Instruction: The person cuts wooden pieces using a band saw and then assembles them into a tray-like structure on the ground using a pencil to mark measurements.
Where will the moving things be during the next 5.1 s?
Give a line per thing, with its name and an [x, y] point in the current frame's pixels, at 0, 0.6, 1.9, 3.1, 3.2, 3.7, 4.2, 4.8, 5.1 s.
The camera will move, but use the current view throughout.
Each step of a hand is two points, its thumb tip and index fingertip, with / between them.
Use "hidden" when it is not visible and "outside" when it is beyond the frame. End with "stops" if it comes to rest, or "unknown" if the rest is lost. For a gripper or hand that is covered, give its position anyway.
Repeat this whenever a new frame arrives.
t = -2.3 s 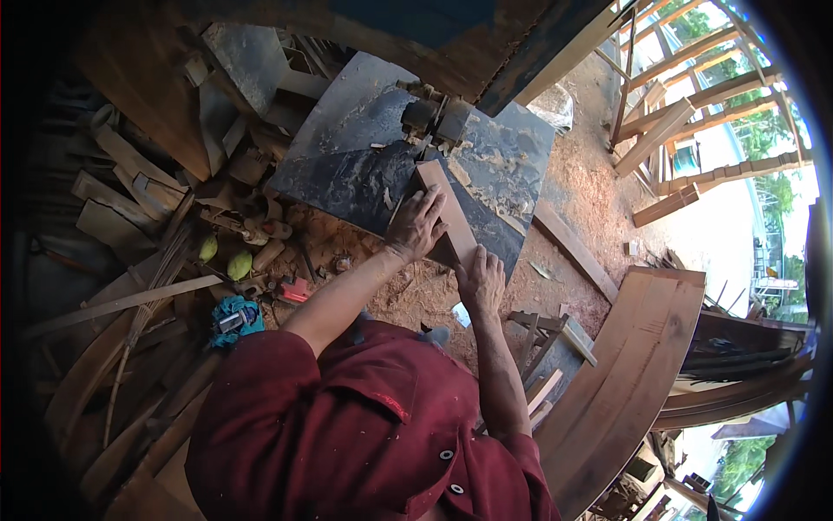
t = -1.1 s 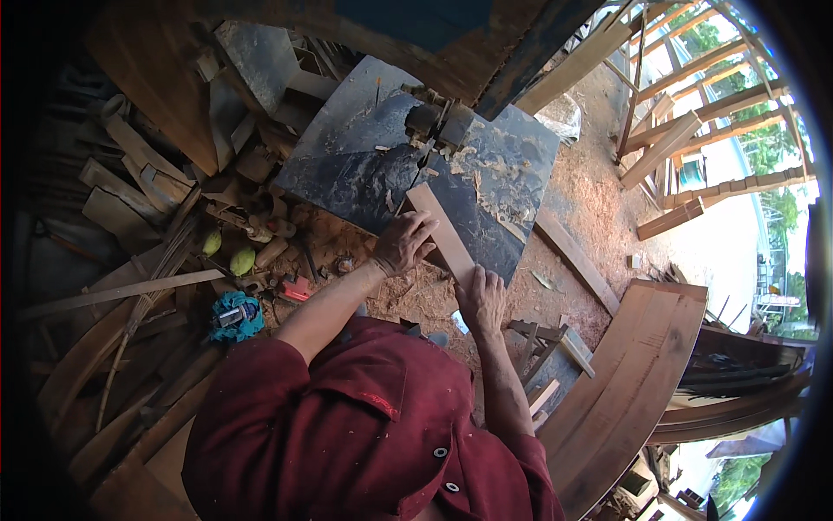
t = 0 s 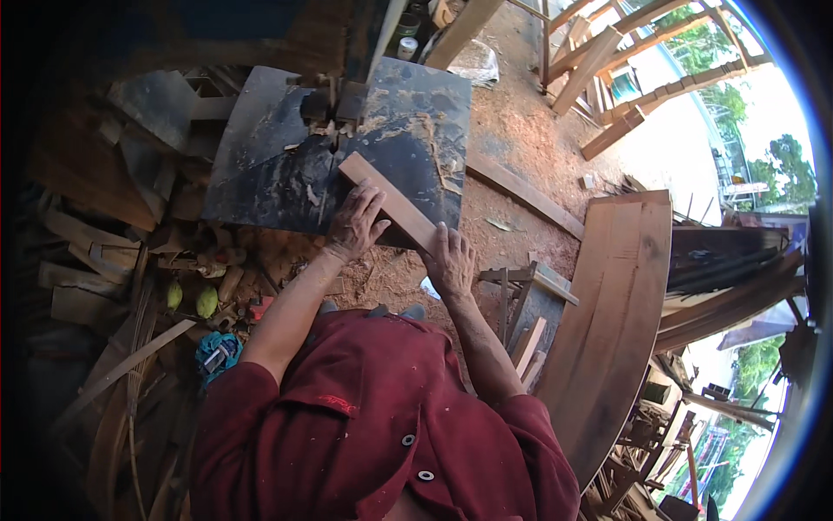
short reddish wooden slat: [396, 206] [407, 201] [398, 184] [397, 183] [398, 183] [396, 187] [394, 187] [389, 192] [387, 195]
left hand: [391, 222]/[386, 193] [400, 220]/[395, 187] [393, 195]/[380, 161] [385, 189]/[378, 161] [384, 189]/[378, 161] [388, 191]/[376, 163] stops
right hand: [425, 252]/[446, 223] [437, 252]/[457, 227] [425, 231]/[444, 205] [423, 230]/[442, 205] [424, 231]/[442, 205] [419, 234]/[439, 208] [416, 239]/[437, 213] [408, 247]/[430, 221] [403, 252]/[426, 225]

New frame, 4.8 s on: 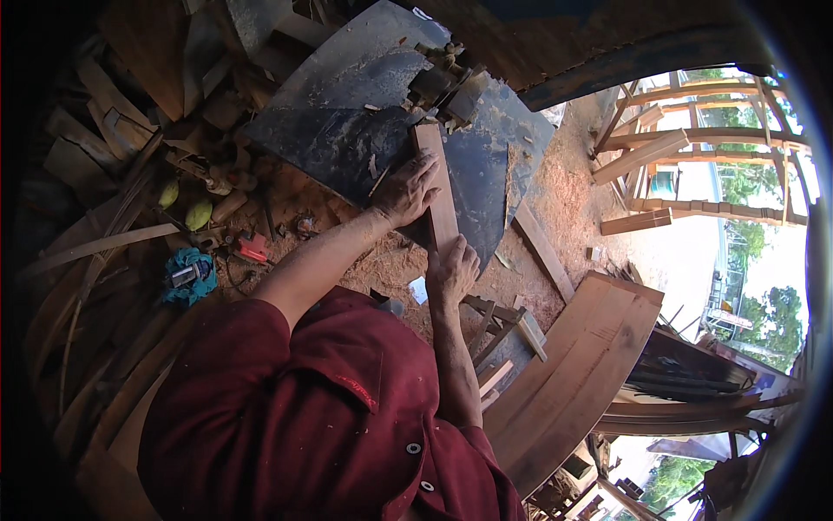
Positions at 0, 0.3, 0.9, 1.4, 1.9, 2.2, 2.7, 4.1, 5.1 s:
short reddish wooden slat: [440, 193] [437, 195] [431, 198] [428, 198] [424, 200] [420, 200] [364, 190] [335, 126] [338, 124]
left hand: [437, 190]/[436, 161] [433, 190]/[435, 163] [426, 189]/[433, 163] [421, 189]/[432, 164] [418, 187]/[431, 164] [418, 184]/[432, 162] [365, 213]/[380, 173] [320, 145]/[334, 109] [322, 145]/[337, 109]
right hand: [434, 252]/[465, 236] [428, 254]/[460, 239] [415, 252]/[448, 243] [409, 253]/[443, 243] [401, 251]/[437, 242] [394, 250]/[430, 241] [351, 262]/[366, 237] [349, 159]/[383, 133] [352, 155]/[385, 131]

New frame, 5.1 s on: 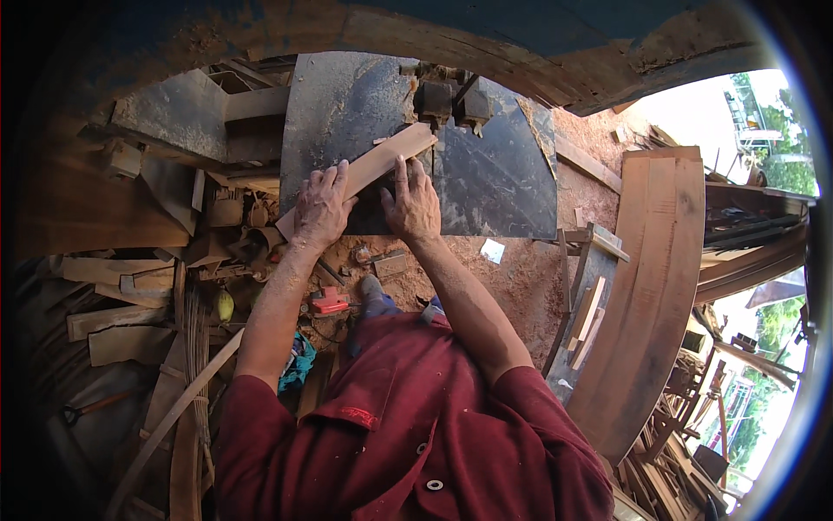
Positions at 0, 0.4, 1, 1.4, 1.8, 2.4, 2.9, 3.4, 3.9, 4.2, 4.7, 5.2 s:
short reddish wooden slat: [357, 175] [358, 175] [361, 177] [366, 177] [374, 178] [382, 180] [385, 182] [389, 186] [391, 188] [395, 189] [401, 195] [413, 215]
left hand: [354, 200]/[346, 161] [355, 199]/[346, 162] [356, 202]/[347, 163] [358, 204]/[348, 165] [359, 206]/[348, 167] [361, 209]/[348, 171] [365, 214]/[351, 176] [368, 217]/[354, 179] unknown
right hand: [387, 194]/[405, 156] [388, 194]/[406, 156] [387, 193]/[406, 156] [387, 192]/[407, 156] [387, 193]/[408, 157] [387, 195]/[408, 159] [389, 195]/[409, 159] [394, 195]/[412, 161] [398, 194]/[412, 160] [403, 193]/[413, 162] [402, 194]/[415, 163] [392, 205]/[393, 168]

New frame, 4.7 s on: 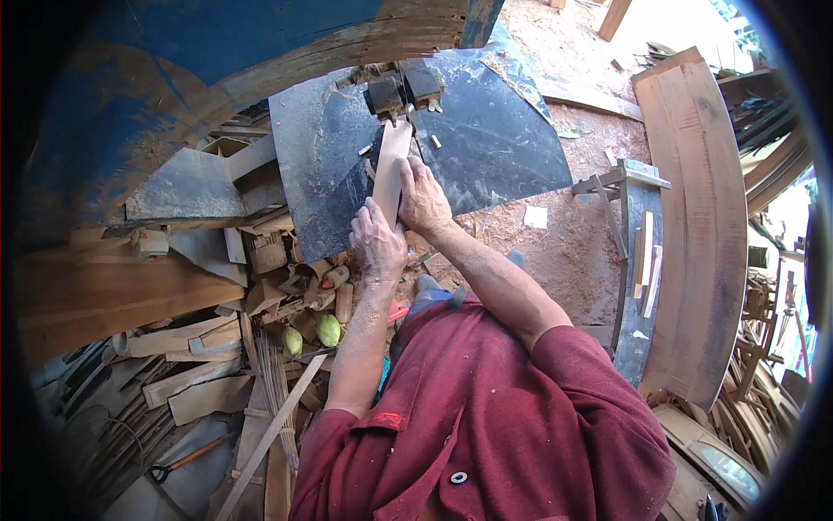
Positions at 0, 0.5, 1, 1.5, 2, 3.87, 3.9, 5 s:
short reddish wooden slat: [387, 193] [393, 207] [505, 264] [640, 255] [654, 259] [650, 274] stops
short reddish wooden slat: [646, 250] [646, 250] [646, 250] [646, 250] [646, 250] [480, 196] [481, 193] [471, 146]
left hand: [397, 226]/[369, 198] [417, 229]/[381, 215] [500, 268]/[494, 263] [624, 279]/[617, 279] [587, 291]/[577, 286] [494, 223]/[485, 200] [493, 218]/[485, 192] [485, 170]/[463, 141]
right hand: [405, 191]/[405, 158] [401, 204]/[388, 170] [517, 300]/[505, 263] [629, 289]/[641, 266] [644, 287]/[656, 273] [521, 247]/[523, 208] [518, 244]/[519, 207] [518, 178]/[506, 156]

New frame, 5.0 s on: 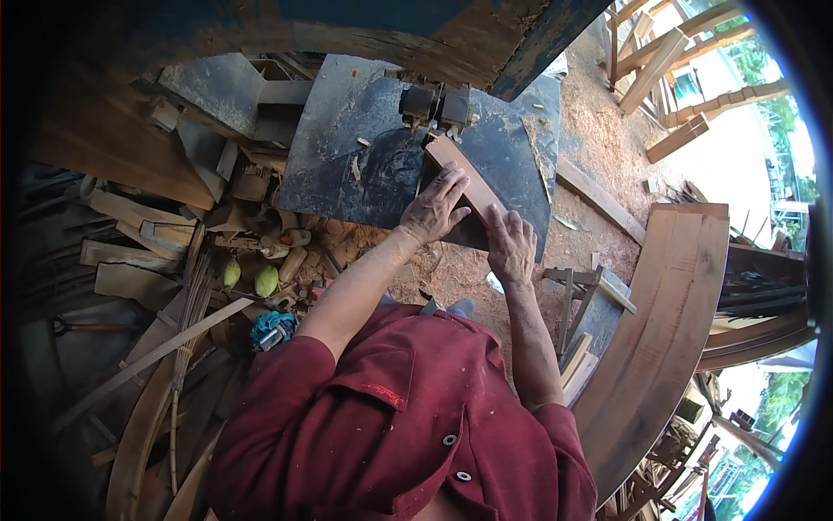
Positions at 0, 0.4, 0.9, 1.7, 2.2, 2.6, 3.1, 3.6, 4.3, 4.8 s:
short reddish wooden slat: [472, 185] [473, 182] [474, 180] [473, 179] [473, 180] [472, 181] [470, 184] [469, 185] [465, 191] [454, 194]
right hand: [496, 232]/[496, 208] [495, 231]/[496, 207] [495, 229]/[495, 204] [492, 230]/[494, 205] [489, 232]/[491, 206] [486, 235]/[489, 208] [479, 235]/[484, 210] [473, 237]/[477, 213] [462, 243]/[467, 217] [442, 244]/[454, 218]

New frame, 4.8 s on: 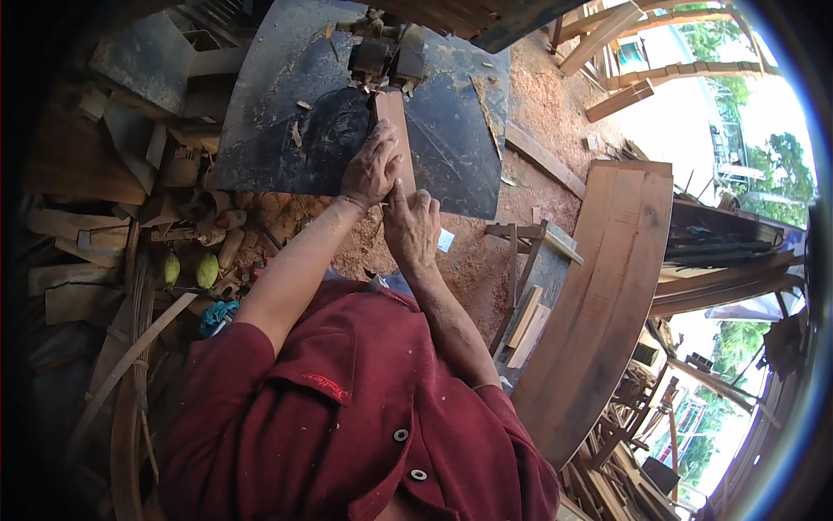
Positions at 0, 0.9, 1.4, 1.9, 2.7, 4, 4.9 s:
short reddish wooden slat: [400, 156] [296, 168] [301, 148] [302, 142] [301, 129] [301, 133] [303, 139]
left hand: [402, 157]/[399, 137] [280, 202]/[266, 160] [288, 183]/[276, 146] [286, 175]/[276, 137] [281, 160]/[277, 121] [285, 165]/[279, 127] [290, 173]/[281, 134]
right hand: [392, 209]/[404, 180] [321, 180]/[319, 143] [326, 161]/[331, 119] [326, 153]/[332, 114] [329, 141]/[333, 106] [332, 144]/[336, 107] [331, 148]/[338, 111]

